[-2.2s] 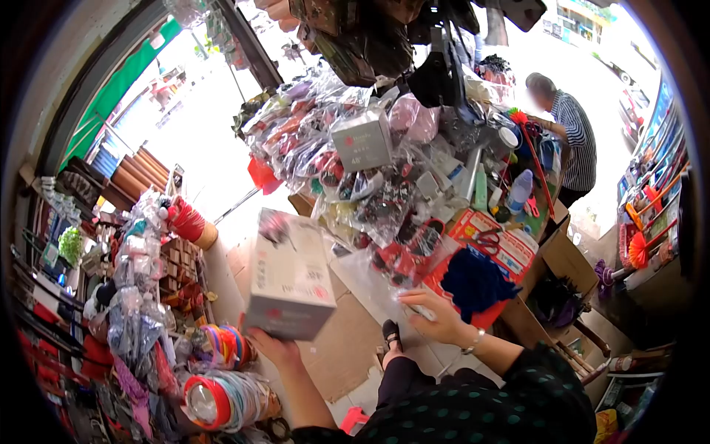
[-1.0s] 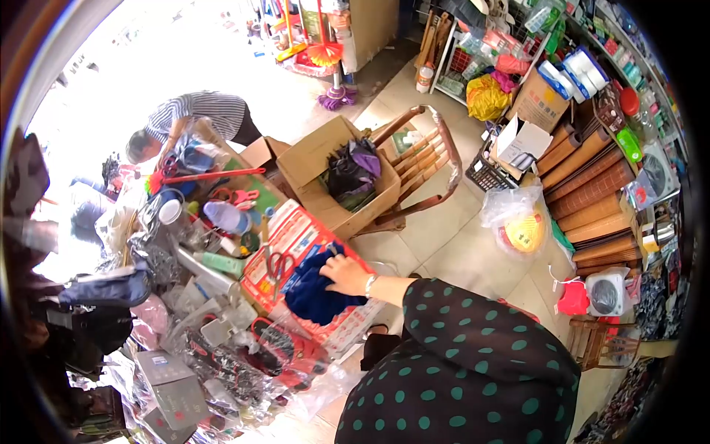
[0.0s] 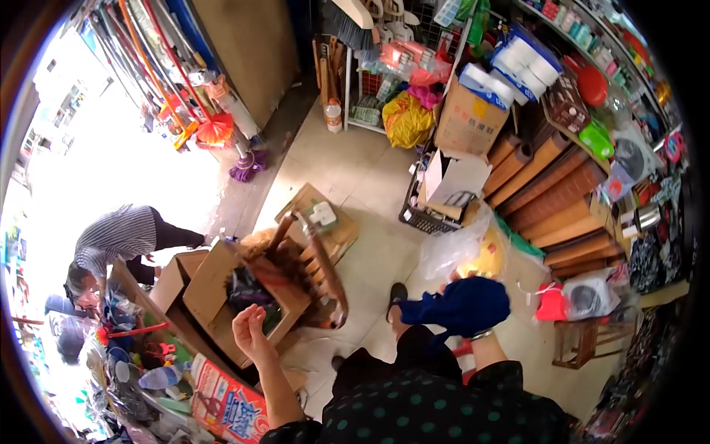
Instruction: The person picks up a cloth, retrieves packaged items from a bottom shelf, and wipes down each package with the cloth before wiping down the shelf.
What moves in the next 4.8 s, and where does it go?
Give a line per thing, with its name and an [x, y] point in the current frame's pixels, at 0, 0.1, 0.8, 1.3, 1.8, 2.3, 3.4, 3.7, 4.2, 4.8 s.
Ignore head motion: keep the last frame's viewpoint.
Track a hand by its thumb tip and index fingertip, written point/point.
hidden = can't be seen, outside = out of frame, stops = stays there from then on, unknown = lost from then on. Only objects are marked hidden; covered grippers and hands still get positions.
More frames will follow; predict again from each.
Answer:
dark blue cloth: [460, 306] [467, 288] [397, 168] [330, 137] [312, 137] [315, 127] [316, 125] [314, 126] stops
power strip in clear bag with header card: [367, 113] [367, 113] [367, 113] [367, 113] [367, 113] [359, 112] [330, 117] stops
green packaged power strip: hidden hidden hidden hidden hidden hidden [362, 105] [362, 105] [362, 106] [342, 140]
green packaged power strip: hidden hidden hidden hidden hidden hidden [368, 103] [368, 103] [367, 102] [348, 141]
left hand: [250, 315]/[249, 310] [275, 288]/[275, 283] [374, 156]/[364, 155] [325, 124]/[321, 127] [306, 126]/[305, 128] [315, 116]/[313, 116] [318, 111]/[313, 115] [316, 113]/[311, 116] [313, 119]/[305, 122] [312, 117]/[305, 120]
right hand: [495, 283]/[470, 272] [490, 261]/[468, 253] [372, 159]/[374, 158] [350, 113]/[351, 117] [350, 123]/[354, 121] [365, 115]/[368, 106] [363, 111]/[372, 116] [361, 105]/[366, 110] [359, 109]/[360, 110] [345, 149]/[353, 149]

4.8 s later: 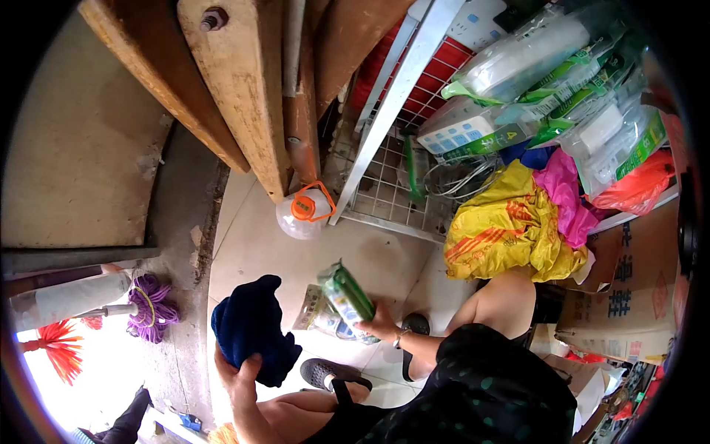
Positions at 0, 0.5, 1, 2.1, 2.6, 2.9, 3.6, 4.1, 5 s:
dark blue cloth: [254, 330] [266, 334] [268, 334] [265, 340] [263, 339] [259, 333] [256, 324] [259, 324] [261, 329]
green packaged power strip: [342, 302] [326, 314] stops
green packaged power strip: [415, 169] [412, 161] [404, 178] [347, 305] stops
left hand: [257, 356]/[228, 327] [269, 363]/[236, 336] [271, 366]/[243, 338] [269, 373]/[237, 348] [265, 372]/[233, 346] [262, 364]/[230, 335] [256, 346]/[237, 316] [262, 346]/[240, 316] [267, 355]/[245, 325]
right hand: [353, 323]/[366, 300] [401, 182]/[420, 185] [401, 209]/[423, 200] [455, 257]/[457, 236] [434, 237]/[439, 220] [427, 248]/[428, 232] [406, 208]/[400, 198] [418, 131]/[416, 121] [429, 86]/[428, 83]

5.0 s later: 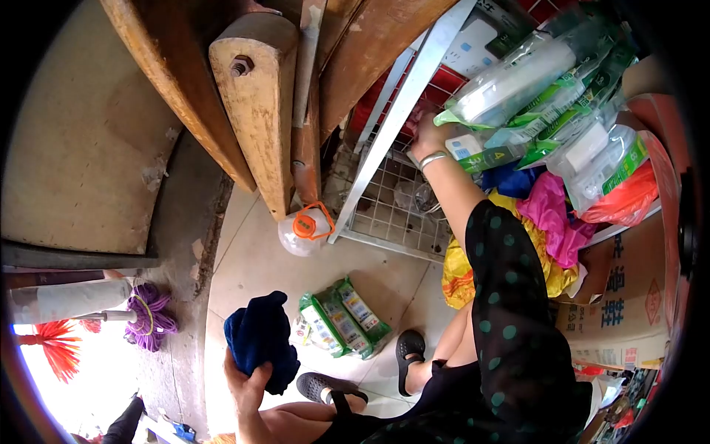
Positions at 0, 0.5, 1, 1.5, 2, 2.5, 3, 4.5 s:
dark blue cloth: [262, 339] [256, 342] [239, 349] [227, 354] [226, 356] [226, 354] [222, 345] [328, 341]
green packaged power strip: [361, 311] [361, 311] [361, 311] [347, 302] [345, 304] hidden hidden hidden
green packaged power strip: [342, 322] [342, 322] [342, 322] [344, 326] [346, 327] [343, 332] [317, 352] [347, 325]
left hand: [267, 363]/[247, 335] [262, 366]/[240, 339] [245, 371]/[219, 343] [239, 376]/[220, 345] [237, 378]/[219, 350] [238, 378]/[219, 348] [235, 370]/[213, 340] [324, 348]/[340, 344]
right hand: [424, 112]/[423, 109] [420, 187]/[419, 181] [367, 299]/[377, 286] [352, 322]/[355, 311] [349, 316]/[354, 310] [338, 320]/[341, 315] [303, 320]/[307, 313] [339, 326]/[337, 320]

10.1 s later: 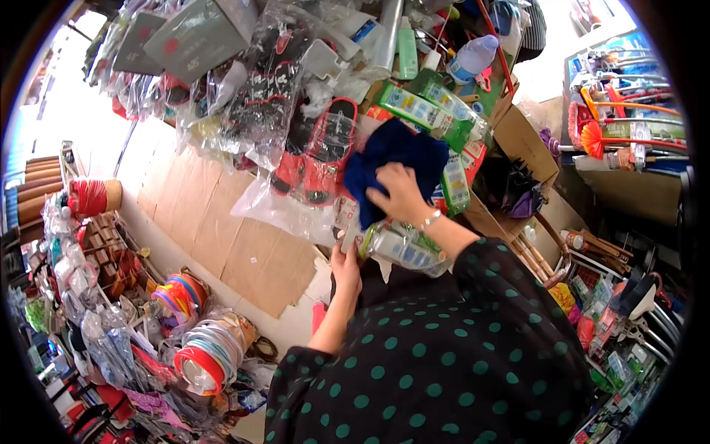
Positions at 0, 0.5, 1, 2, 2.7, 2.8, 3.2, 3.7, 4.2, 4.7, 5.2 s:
dark blue cloth: [395, 169] [387, 181] [374, 211] [413, 225] [426, 200] [422, 193] [444, 217] [450, 214] [438, 222] [455, 213] [428, 243]
power strip in clear bag with header card: [402, 246] [426, 249] [437, 240] [377, 199] [376, 220] [371, 219] [383, 219] [387, 223] [369, 221] [385, 238] [369, 232]
left hand: [352, 244]/[347, 236] [354, 239]/[348, 229] [332, 237]/[350, 225] [357, 213]/[354, 208] [338, 210]/[334, 206] [336, 209]/[333, 205] [334, 210]/[332, 210] [332, 209]/[330, 209] [332, 226]/[335, 221] [345, 248]/[340, 244] [343, 233]/[343, 229]
right hand: [375, 195]/[378, 180] [363, 226]/[366, 209] [359, 253]/[352, 240] [421, 265]/[418, 252] [386, 217]/[384, 196] [386, 211]/[382, 192] [427, 246]/[424, 227] [452, 241]/[445, 228] [424, 246]/[427, 223] [444, 215]/[456, 202] [412, 257]/[424, 244]

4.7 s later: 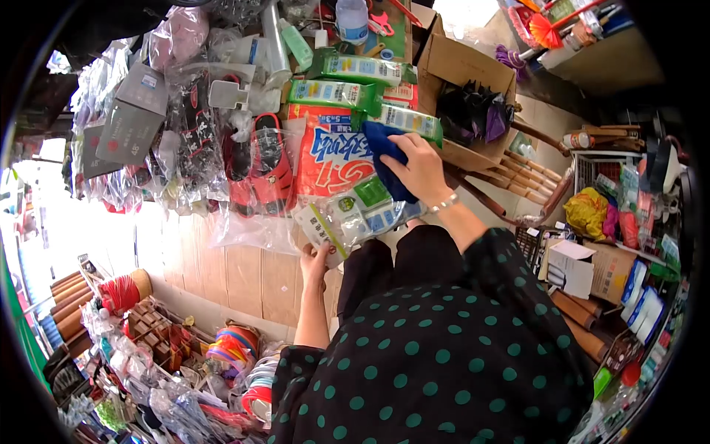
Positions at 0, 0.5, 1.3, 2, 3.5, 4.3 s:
dark blue cloth: [390, 159] [392, 201] [413, 198] [420, 193] [452, 218] [407, 151]
power strip in clear bag with header card: [355, 215] [340, 217] [350, 198] [376, 183] [378, 196] [370, 200]
left hand: [322, 240]/[320, 238] [318, 227]/[320, 224] [369, 204]/[359, 174] [367, 200]/[357, 171] [362, 246]/[360, 207] [349, 231]/[356, 207]
right hand: [381, 166]/[387, 148] [385, 221]/[387, 203] [391, 210]/[408, 188] [404, 191]/[432, 188] [471, 208]/[461, 202] [391, 170]/[398, 155]

